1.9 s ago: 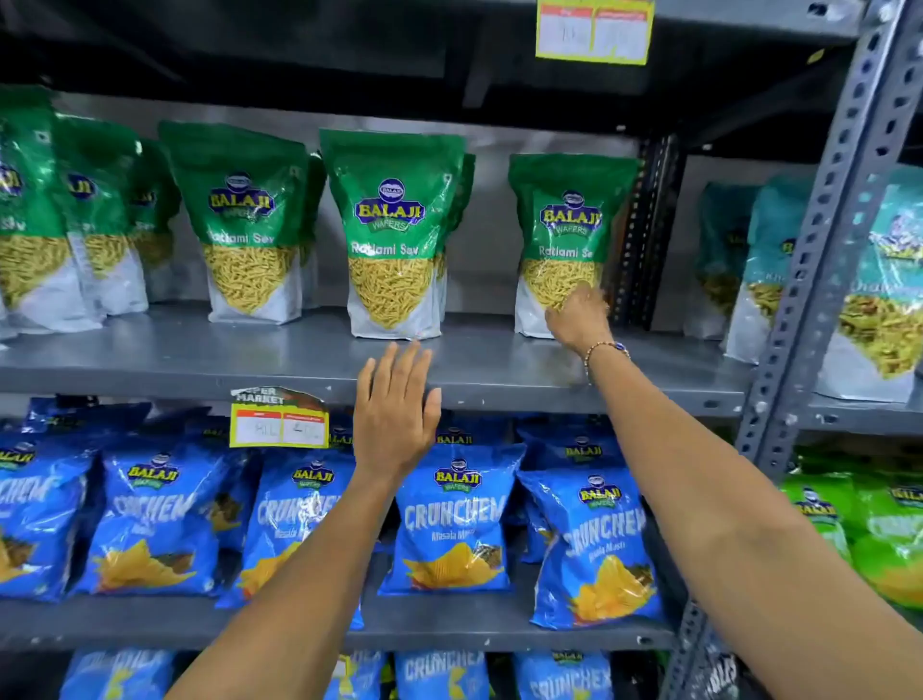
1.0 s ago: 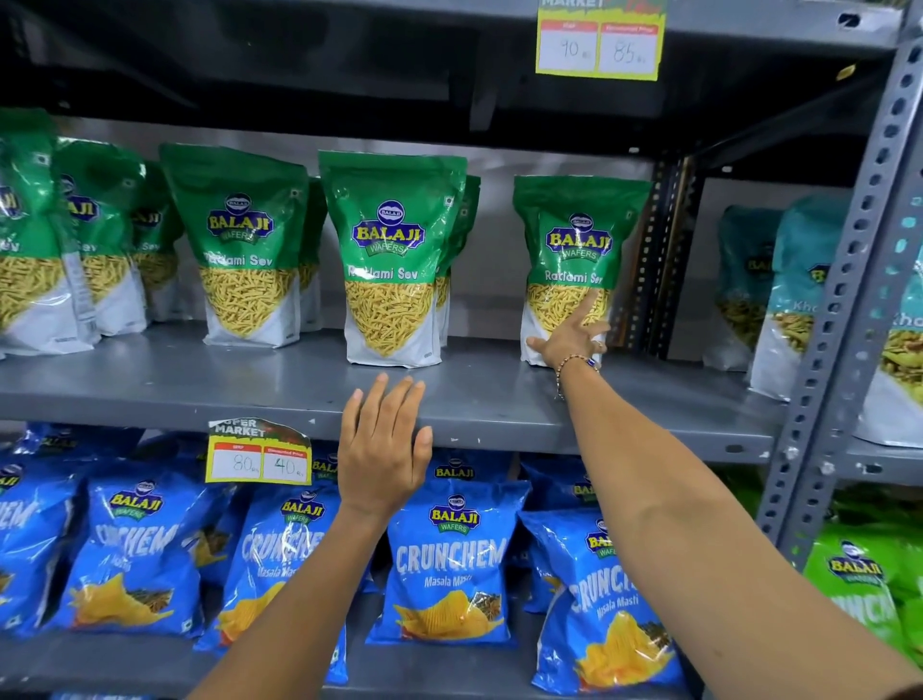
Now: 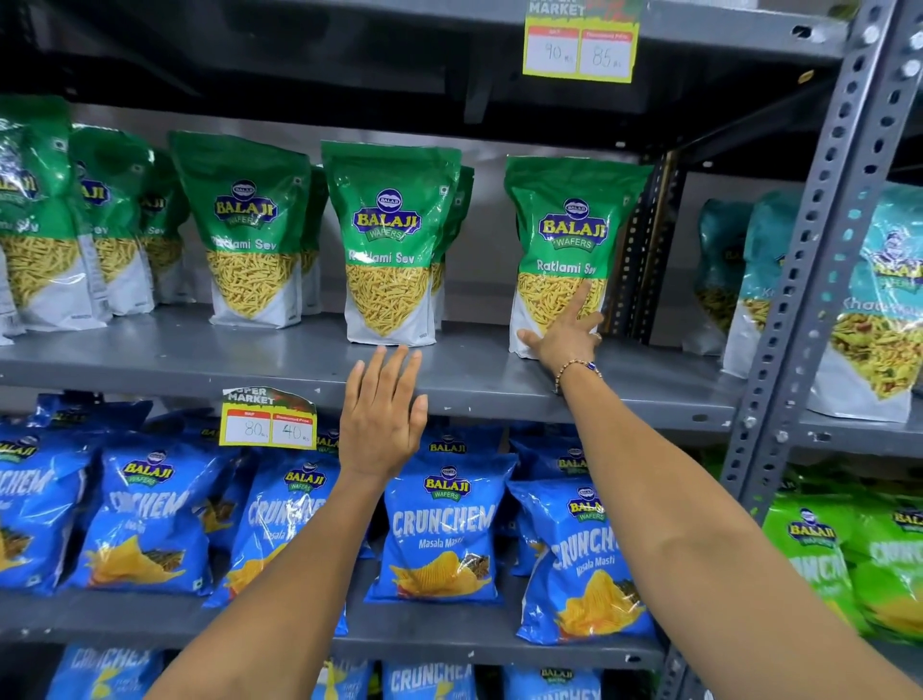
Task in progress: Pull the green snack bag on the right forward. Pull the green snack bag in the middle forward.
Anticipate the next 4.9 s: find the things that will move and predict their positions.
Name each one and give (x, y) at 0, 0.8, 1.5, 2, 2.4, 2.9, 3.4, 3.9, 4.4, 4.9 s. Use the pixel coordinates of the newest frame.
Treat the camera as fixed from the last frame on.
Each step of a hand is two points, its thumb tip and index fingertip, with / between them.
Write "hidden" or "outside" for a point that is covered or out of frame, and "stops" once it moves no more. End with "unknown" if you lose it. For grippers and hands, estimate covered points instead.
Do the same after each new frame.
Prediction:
green Balaji Ratlami Sev bag: (570, 255) (582, 256) (592, 258) stops
left hand: (418, 389)/(410, 352) (418, 393)/(410, 355) (420, 392)/(411, 358) (408, 389)/(392, 355) (272, 366)/(263, 335) (174, 368)/(177, 339) (175, 366)/(178, 333) (175, 365)/(178, 334) (175, 370)/(176, 338) (175, 374)/(178, 341)
right hand: (521, 332)/(594, 286) (530, 345)/(608, 289) (536, 354)/(620, 292) (535, 339)/(632, 303) (399, 284)/(412, 264) (339, 298)/(413, 272) (345, 308)/(414, 265) (342, 311)/(410, 263) (327, 317)/(399, 265) (318, 325)/(393, 268)

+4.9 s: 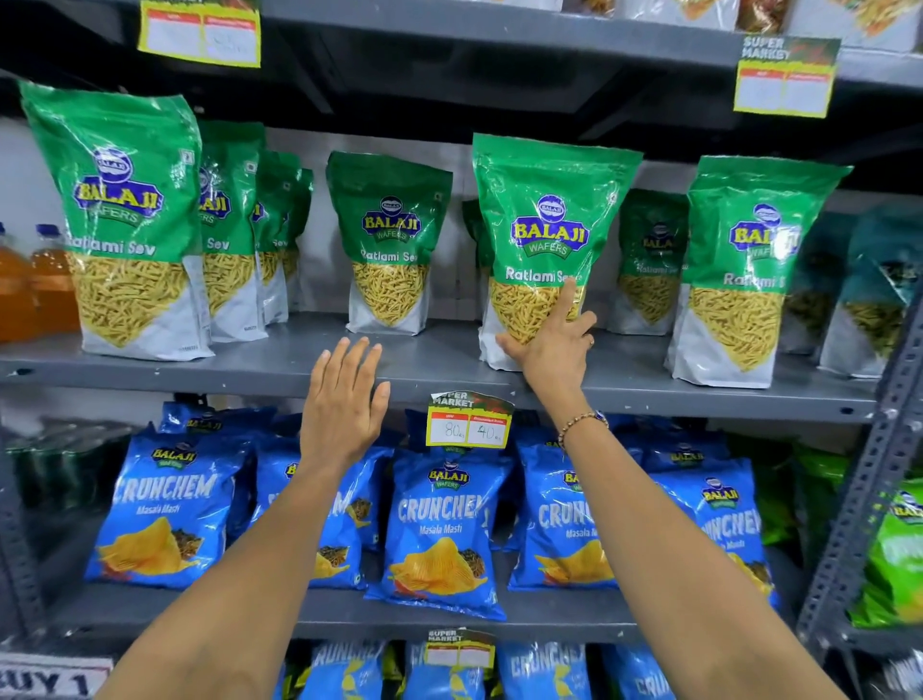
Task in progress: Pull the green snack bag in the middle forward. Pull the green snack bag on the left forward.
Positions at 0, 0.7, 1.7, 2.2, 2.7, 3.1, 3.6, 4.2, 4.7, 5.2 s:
green Balaji Ratlami Sev bag: (389, 242) (389, 242) (389, 242) (389, 242) (391, 241) (394, 239) (388, 241) (384, 243) (375, 242) (370, 241)
left hand: (381, 381)/(370, 350) (381, 382)/(370, 354) (308, 366)/(288, 344) (262, 368)/(254, 336) (260, 366)/(254, 337) (257, 363)/(250, 335) (260, 364)/(252, 338) (259, 366)/(252, 345) (257, 368)/(252, 350) (255, 367)/(252, 353)
right hand: (502, 333)/(575, 280) (505, 338)/(582, 282) (455, 274)/(454, 273) (382, 301)/(408, 303) (345, 293)/(410, 263) (353, 304)/(409, 263) (353, 309)/(403, 262) (344, 316)/(402, 265) (332, 325)/(391, 269) (322, 332)/(382, 272)

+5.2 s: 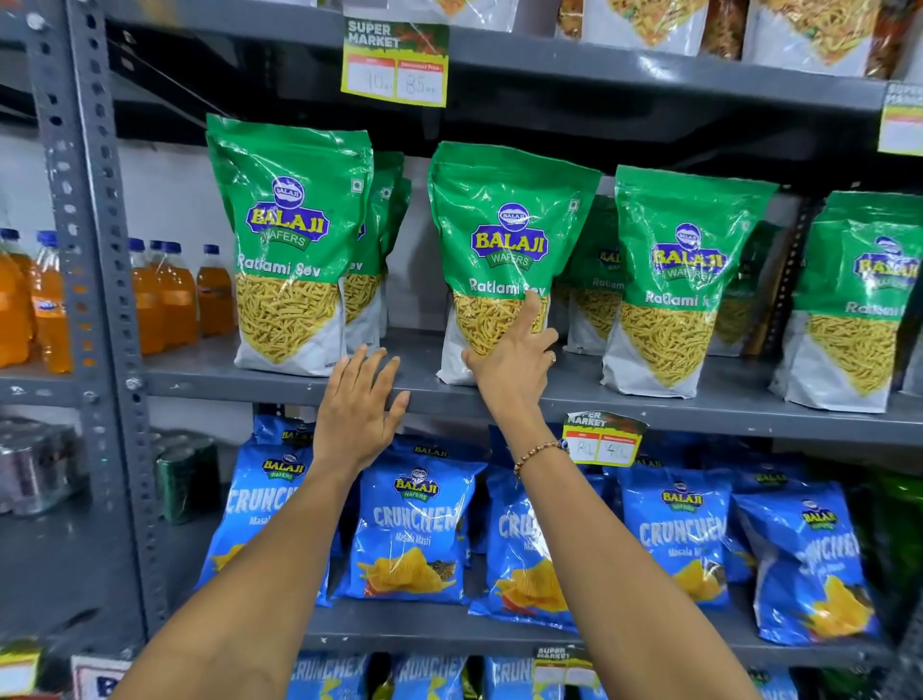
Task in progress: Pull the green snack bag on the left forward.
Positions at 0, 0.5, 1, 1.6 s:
right hand: (467, 352)/(528, 295) (464, 348)/(544, 293) (468, 359)/(542, 313) (462, 354)/(539, 317)

